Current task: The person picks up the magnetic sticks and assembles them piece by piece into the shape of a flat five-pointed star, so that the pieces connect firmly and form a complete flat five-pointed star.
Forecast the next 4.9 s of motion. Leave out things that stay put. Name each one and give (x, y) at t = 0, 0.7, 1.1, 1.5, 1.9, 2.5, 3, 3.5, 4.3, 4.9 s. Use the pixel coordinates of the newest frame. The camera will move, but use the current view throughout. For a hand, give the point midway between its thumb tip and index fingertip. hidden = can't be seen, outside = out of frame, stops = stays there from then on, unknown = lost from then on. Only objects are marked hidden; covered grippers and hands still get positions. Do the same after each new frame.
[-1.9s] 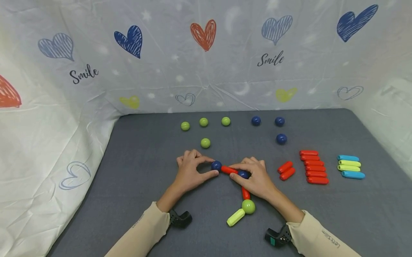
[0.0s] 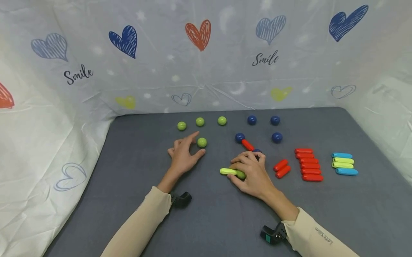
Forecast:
magnetic stick and ball assembly: (245, 166) (243, 166) (242, 167) (245, 173) (242, 181) (247, 198) (255, 212) (254, 223) (251, 233) (250, 236)
blue magnetic ball: (240, 138) (239, 139) (239, 139) (234, 142) (226, 152) (216, 175) (215, 195) (211, 206) (206, 221) (204, 226)
green magnetic ball: (202, 143) (213, 169) (214, 171) (218, 184) (208, 197) (223, 235) (243, 253) hidden hidden hidden
left hand: (200, 142) (214, 171) (215, 173) (218, 185) (212, 179) (217, 165) (250, 155) (271, 160) (280, 165) (283, 168)
right hand: (227, 173) (226, 174) (227, 168) (242, 153) (235, 160) (227, 179) (228, 195) (225, 206) (220, 218) (219, 222)

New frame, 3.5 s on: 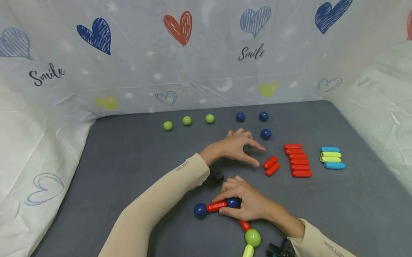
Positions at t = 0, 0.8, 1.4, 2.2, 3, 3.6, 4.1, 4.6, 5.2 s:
magnetic stick and ball assembly: (245, 225) (242, 236) (241, 240) (241, 239) (240, 197) (241, 190) (240, 185) (239, 186) (235, 188)
blue magnetic ball: (200, 211) (195, 227) (193, 232) (193, 232) (203, 182) (209, 169) (214, 160) stops
green magnetic ball: hidden hidden hidden hidden (230, 243) (220, 228) (213, 214) (210, 215) (200, 211)
red magnetic stick: (270, 163) (270, 163) (270, 162) (240, 148) (213, 146) (200, 152) (196, 160) (202, 163) (203, 161)
red magnetic stick: (273, 169) (273, 169) (274, 167) (245, 153) (219, 150) stops
left hand: (261, 158) (269, 162) (273, 165) (243, 152) (213, 149) (197, 153) (194, 162) (199, 164) (198, 163)
right hand: (214, 209) (209, 222) (208, 226) (208, 225) (215, 183) (220, 172) (225, 165) stops

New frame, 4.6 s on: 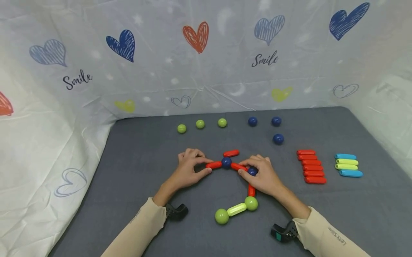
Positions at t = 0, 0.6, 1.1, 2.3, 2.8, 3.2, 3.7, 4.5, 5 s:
magnetic stick and ball assembly: (250, 190) (246, 192) (244, 197) (248, 200) (247, 199) (246, 196) (245, 196) (246, 173) (246, 174)
blue magnetic ball: (227, 163) (228, 162) (231, 165) (253, 164) (254, 164) (256, 162) (257, 156) (258, 145) (258, 144)
green magnetic ball: (221, 216) (212, 212) (204, 212) (208, 190) (208, 186) (208, 180) (209, 181) (217, 175) (217, 175)
red magnetic stick: (214, 165) (215, 163) (218, 165) (240, 160) (242, 158) (245, 156) (241, 154) (247, 141) (247, 140)
red magnetic stick: (231, 153) (231, 153) (231, 153) (231, 153) (222, 158) (216, 164) (212, 161) (204, 163) (209, 168)
left hand: (211, 166) (210, 165) (213, 166) (225, 154) (215, 161) (209, 167) (207, 164) (204, 165) (208, 169)
right hand: (237, 169) (237, 169) (235, 170) (242, 162) (244, 161) (246, 159) (233, 168) (230, 180) (228, 180)

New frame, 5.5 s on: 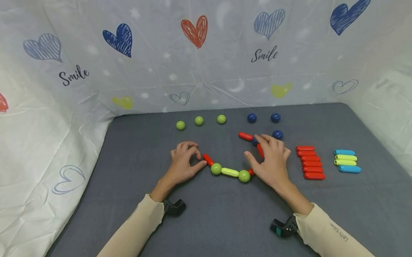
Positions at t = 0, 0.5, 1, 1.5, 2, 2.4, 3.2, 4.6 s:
magnetic stick and ball assembly: (245, 171) (239, 171) (217, 174) (215, 176) (214, 177) (216, 178) stops
blue magnetic ball: (256, 141) (251, 144) (238, 162) (236, 170) (236, 170) (237, 172) (238, 173) (240, 169)
green magnetic ball: (216, 168) (213, 167) (198, 160) (196, 161) (196, 161) (199, 163) stops
red magnetic stick: (245, 136) (240, 140) (231, 153) (230, 158) (230, 159) (230, 160) (231, 165) (231, 160)
red magnetic stick: (209, 160) (208, 157) (205, 151) (206, 154) (205, 154) (208, 156) (213, 158) (209, 157)
blue magnetic ball: (277, 135) (277, 135) (277, 135) (277, 135) (275, 136) (247, 144) (223, 151) (218, 150)
right hand: (247, 146) (246, 149) (235, 161) (259, 141) (269, 135) (244, 143) (221, 150) (230, 165)

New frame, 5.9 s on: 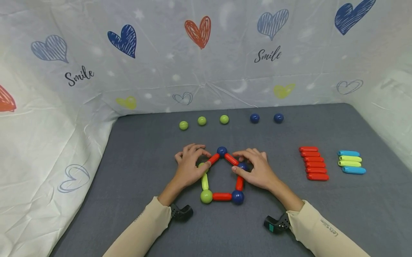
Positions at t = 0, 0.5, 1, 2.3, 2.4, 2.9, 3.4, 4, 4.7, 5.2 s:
magnetic stick and ball assembly: (223, 178) (222, 176) (223, 169) (225, 168) (225, 169) (225, 170) (225, 168) (224, 166) (223, 162) (223, 161)
blue magnetic ball: (243, 168) (243, 168) (243, 158) (240, 160) (240, 160) (240, 162) (240, 161) (240, 159) stops
green magnetic ball: (203, 166) (202, 165) (204, 159) (209, 161) (209, 162) (210, 163) (210, 161) (209, 158) (210, 152) (210, 150)
red magnetic stick: (232, 159) (232, 159) (232, 151) (231, 152) (231, 152) (231, 152) (231, 151) (231, 149) (233, 147) (233, 146)
red magnetic stick: (214, 158) (214, 158) (214, 152) (216, 152) (216, 152) (217, 153) (216, 151) (217, 149) (220, 145) (220, 144)
blue magnetic ball: (222, 151) (222, 151) (223, 144) (223, 144) (223, 143) (223, 144) (223, 143) (224, 141) (228, 139) (229, 138)
left hand: (208, 160) (208, 160) (206, 155) (211, 171) (212, 172) (213, 173) (212, 171) (210, 169) (210, 171) (210, 175)
right hand: (231, 163) (231, 162) (237, 154) (237, 174) (237, 174) (237, 176) (237, 175) (274, 139) (307, 142) (302, 146)

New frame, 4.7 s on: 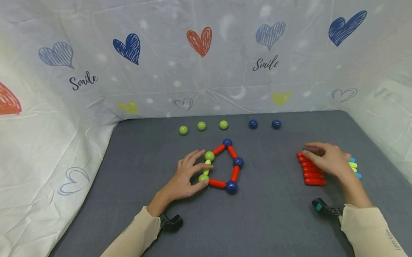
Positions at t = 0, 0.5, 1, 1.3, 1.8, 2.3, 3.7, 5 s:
green magnetic ball: (209, 156) (209, 155) (209, 152) (208, 151) stops
red magnetic stick: (305, 154) (301, 154) (279, 158) (266, 165) (260, 171) (243, 182) (231, 184) (229, 185)
left hand: (209, 175) (209, 180) (209, 178) (207, 178) (211, 180) (213, 178) (211, 177) (217, 182)
right hand: (304, 148) (299, 152) (275, 156) (262, 164) (254, 173) (238, 184) (238, 176) (300, 155)

